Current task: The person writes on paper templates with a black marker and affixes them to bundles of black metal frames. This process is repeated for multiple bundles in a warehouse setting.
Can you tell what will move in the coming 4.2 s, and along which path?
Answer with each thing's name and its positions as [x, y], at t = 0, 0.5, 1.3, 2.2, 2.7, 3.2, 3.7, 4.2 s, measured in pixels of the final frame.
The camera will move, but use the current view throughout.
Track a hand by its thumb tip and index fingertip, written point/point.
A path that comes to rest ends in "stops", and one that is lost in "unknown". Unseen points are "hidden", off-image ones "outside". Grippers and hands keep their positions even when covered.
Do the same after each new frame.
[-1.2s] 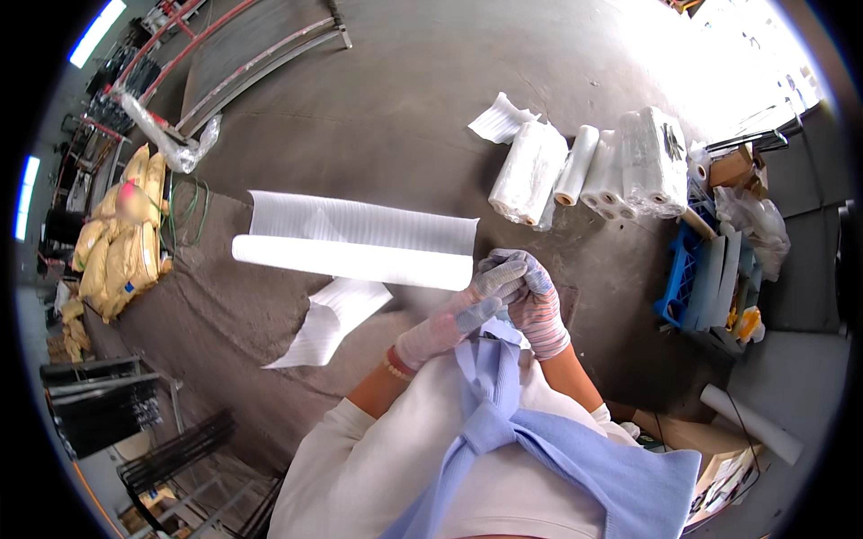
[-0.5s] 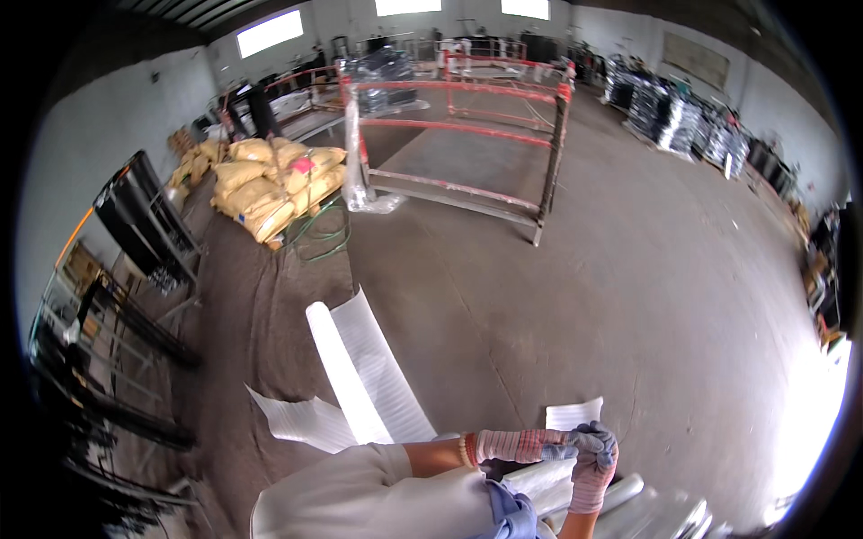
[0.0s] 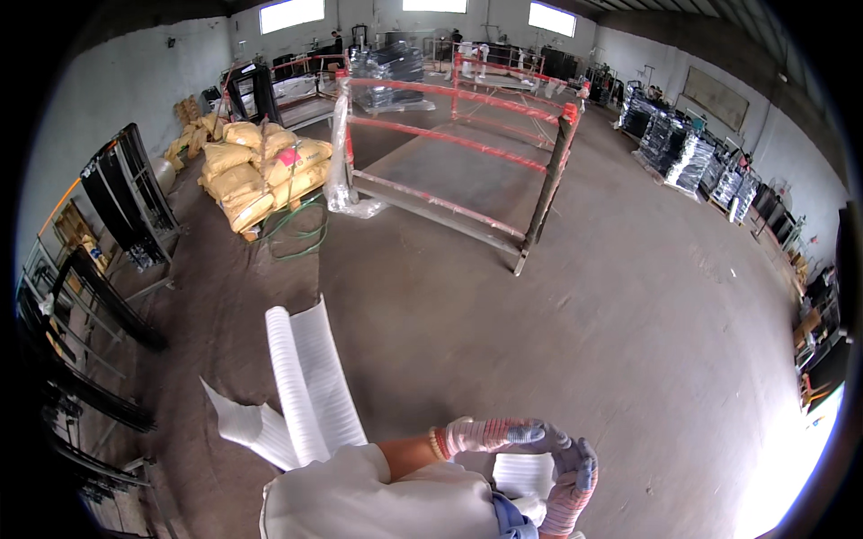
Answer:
left hand: [537, 431]/[560, 436] [614, 247]/[636, 247] [666, 233]/[675, 232] [646, 184]/[648, 191] [622, 157]/[622, 161] [617, 125]/[618, 129] [614, 121]/[616, 125] [599, 107]/[601, 109]
right hand: [591, 465]/[584, 445] [665, 275]/[653, 262] [680, 222]/[675, 230] [705, 252]/[701, 252] [667, 165]/[663, 168] [655, 148]/[652, 151] [651, 136]/[648, 138] [610, 104]/[608, 104]

